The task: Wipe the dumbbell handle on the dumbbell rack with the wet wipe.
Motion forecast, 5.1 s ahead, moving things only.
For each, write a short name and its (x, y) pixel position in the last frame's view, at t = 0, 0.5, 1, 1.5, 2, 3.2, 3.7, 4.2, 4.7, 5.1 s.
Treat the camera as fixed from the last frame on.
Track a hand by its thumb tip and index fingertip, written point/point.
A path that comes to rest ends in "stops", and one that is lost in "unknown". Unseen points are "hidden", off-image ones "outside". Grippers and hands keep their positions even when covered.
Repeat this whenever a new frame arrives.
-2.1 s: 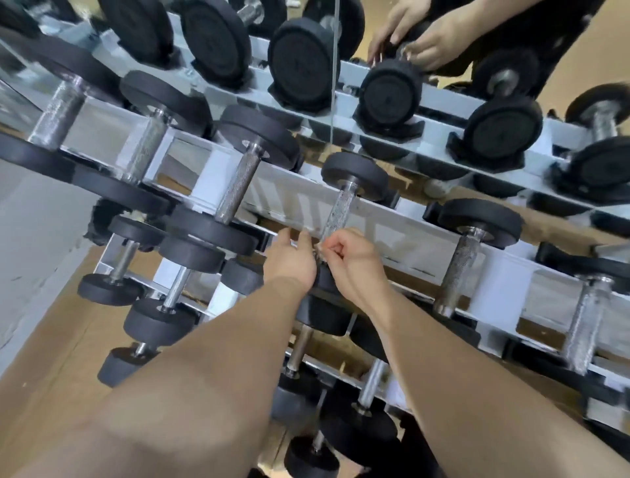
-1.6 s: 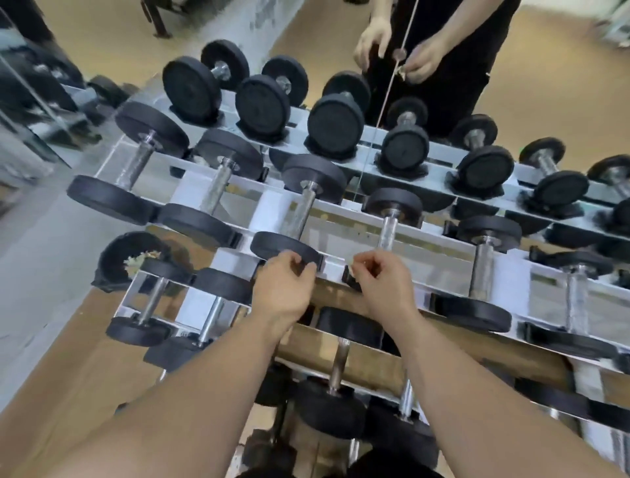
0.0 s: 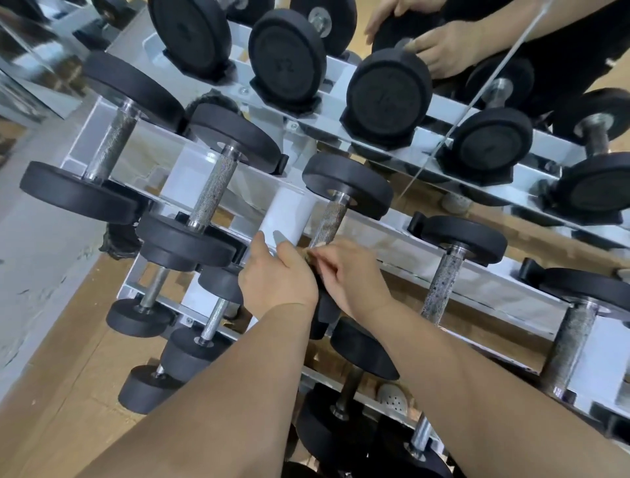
small yellowish wet wipe: (308, 253) (314, 253) (310, 247) (313, 237) (326, 216) (311, 251) (308, 256) (314, 232) (308, 218) (312, 231)
left hand: (271, 238)/(255, 228) (291, 238)/(258, 229) (276, 236)/(257, 230) (270, 237)/(262, 230) (268, 242)/(266, 233) (327, 304)/(264, 257) (329, 305)/(262, 251) (325, 303)/(258, 252) (322, 300)/(264, 252) (280, 240)/(276, 251)
right hand: (316, 257)/(308, 254) (320, 257)/(313, 257) (319, 251)/(313, 249) (320, 237)/(318, 246) (328, 215)/(320, 219) (313, 254)/(310, 248) (321, 258)/(318, 268) (328, 234)/(326, 247) (325, 221)/(322, 233) (320, 232)/(317, 233)

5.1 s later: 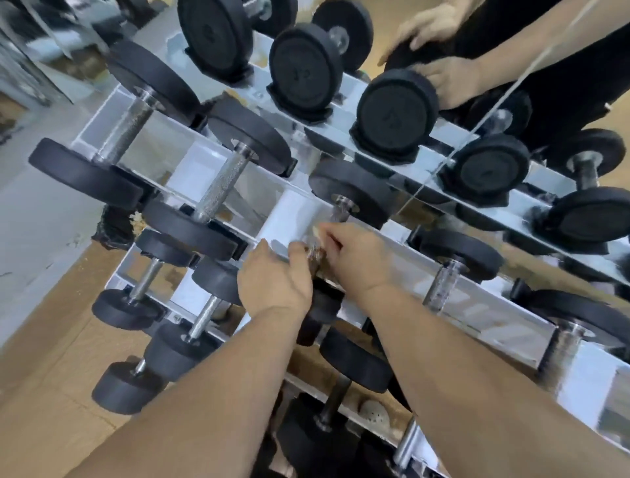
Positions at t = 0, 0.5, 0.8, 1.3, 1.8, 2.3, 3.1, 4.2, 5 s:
small yellowish wet wipe: (316, 233) (318, 240) (330, 232) (327, 238) (322, 256) (319, 243) (330, 225) (311, 242) hidden
left hand: (287, 237)/(279, 249) (284, 235)/(280, 268) (284, 223)/(286, 259) (281, 218)/(285, 252) (282, 220)/(280, 254) (289, 221)/(275, 264) (289, 222)/(278, 256) (285, 231)/(286, 249) (283, 233)/(284, 250)
right hand: (324, 235)/(320, 236) (323, 238)/(320, 240) (333, 232)/(331, 231) (330, 241)/(327, 243) (323, 257)/(323, 260) (318, 248)/(324, 255) (330, 227)/(334, 237) (318, 239)/(316, 246) (310, 265)/(303, 272)

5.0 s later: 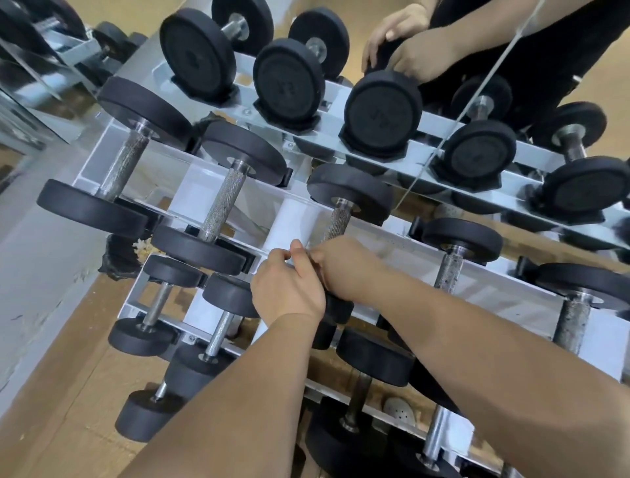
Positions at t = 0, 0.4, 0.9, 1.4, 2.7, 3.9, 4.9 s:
small yellowish wet wipe: hidden hidden (311, 260) (270, 261) (100, 319) (209, 201) (213, 194)
left hand: (289, 240)/(291, 258) (289, 240)/(294, 261) (280, 239)/(289, 256) (232, 279)/(247, 276) outside/(27, 294) (187, 187)/(203, 204) (189, 187)/(201, 200)
right hand: (318, 269)/(313, 276) (320, 258)/(316, 264) (318, 254)/(316, 261) (280, 261)/(274, 260) (108, 319)/(101, 331) (215, 198)/(211, 200) (215, 198)/(217, 199)

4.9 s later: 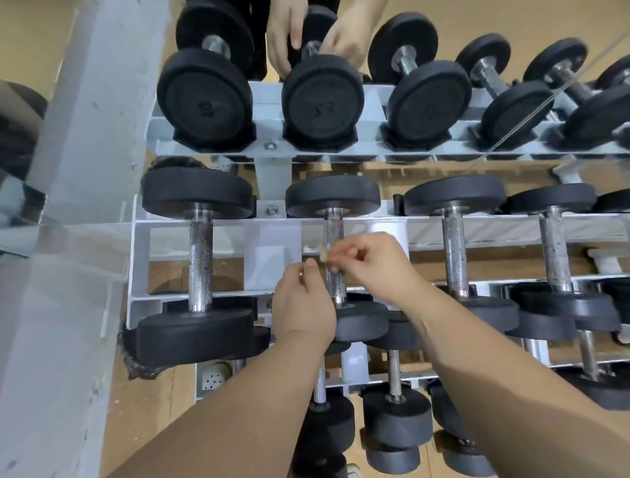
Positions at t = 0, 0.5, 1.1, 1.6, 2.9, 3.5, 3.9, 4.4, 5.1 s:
small yellowish wet wipe: (325, 256) (325, 269) (325, 245) (327, 237) (338, 261) (343, 228) (344, 236) (336, 244) (331, 253)
left hand: (303, 261)/(315, 267) (303, 260)/(315, 270) (303, 261)/(312, 266) (300, 262)/(314, 266) (303, 262)/(315, 264) (299, 264)/(307, 255) (309, 261)/(318, 257) (305, 261)/(314, 256) (292, 263)/(300, 270)
right hand: (331, 259)/(332, 259) (332, 272)/(330, 266) (331, 243)/(326, 243) (331, 236)/(325, 233) (344, 255)/(342, 258) (349, 227)/(345, 224) (350, 235)/(356, 233) (339, 238)/(349, 238) (333, 256)/(329, 250)

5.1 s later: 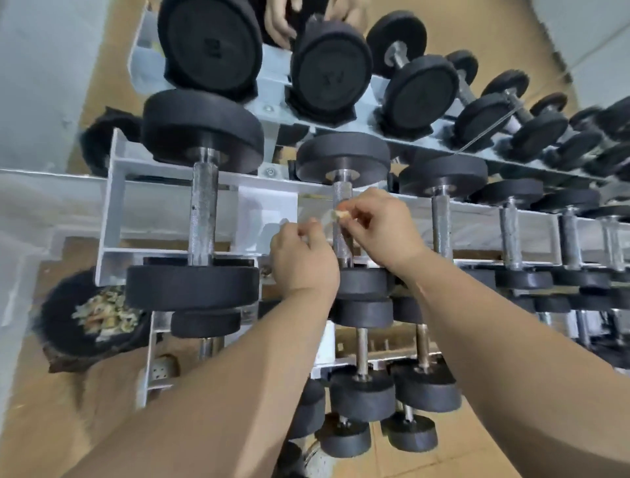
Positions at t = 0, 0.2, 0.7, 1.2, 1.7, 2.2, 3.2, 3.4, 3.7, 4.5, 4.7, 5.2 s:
small yellowish wet wipe: (342, 214) (336, 195) (339, 201) (336, 198) (335, 207) (334, 200) (336, 201) (343, 255) (354, 224) (347, 220) (347, 192) (350, 196)
left hand: (305, 219)/(306, 231) (334, 249)/(319, 247) (372, 270)/(327, 243) (372, 272)/(317, 243) (370, 275)/(318, 242) (367, 276)/(317, 238) (371, 278)/(309, 235) (365, 268)/(321, 224) (338, 217)/(299, 228) (326, 224)/(317, 224) (327, 225)/(315, 227) (321, 228)/(312, 228)
right hand: (343, 217)/(339, 211) (337, 193)/(334, 189) (348, 202)/(344, 206) (339, 200)/(334, 202) (336, 205)/(340, 208) (338, 197)/(339, 199) (340, 198)/(340, 199) (348, 251)/(348, 252) (355, 218)/(360, 224) (344, 224)/(346, 223) (343, 193)/(346, 193) (345, 198)/(351, 199)

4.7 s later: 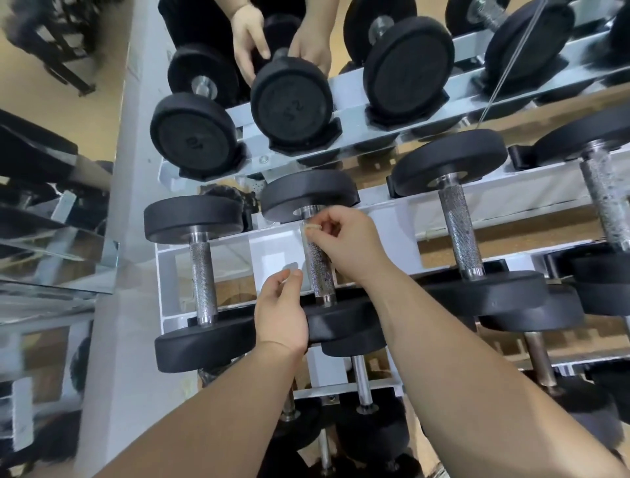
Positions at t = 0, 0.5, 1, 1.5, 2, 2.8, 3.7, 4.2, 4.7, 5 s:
small yellowish wet wipe: (312, 229) (316, 231) (321, 250) (323, 250) (324, 276) (313, 265) (170, 290) (157, 285) (186, 256) (194, 260)
left hand: (295, 268)/(296, 268) (294, 272)/(296, 269) (291, 271)/(294, 268) (291, 272)/(297, 270) (291, 270)/(297, 268) (290, 268)/(302, 278) (166, 286)/(173, 286) (148, 278)/(147, 277) (171, 292)/(183, 293) (172, 290)/(185, 290)
right hand: (308, 231)/(311, 230) (313, 235)/(317, 235) (316, 255)/(326, 257) (320, 252)/(329, 256) (322, 282)/(331, 279) (315, 267)/(314, 270) (172, 275)/(172, 275) (164, 281)/(161, 286) (194, 255)/(185, 254) (198, 272)/(191, 258)

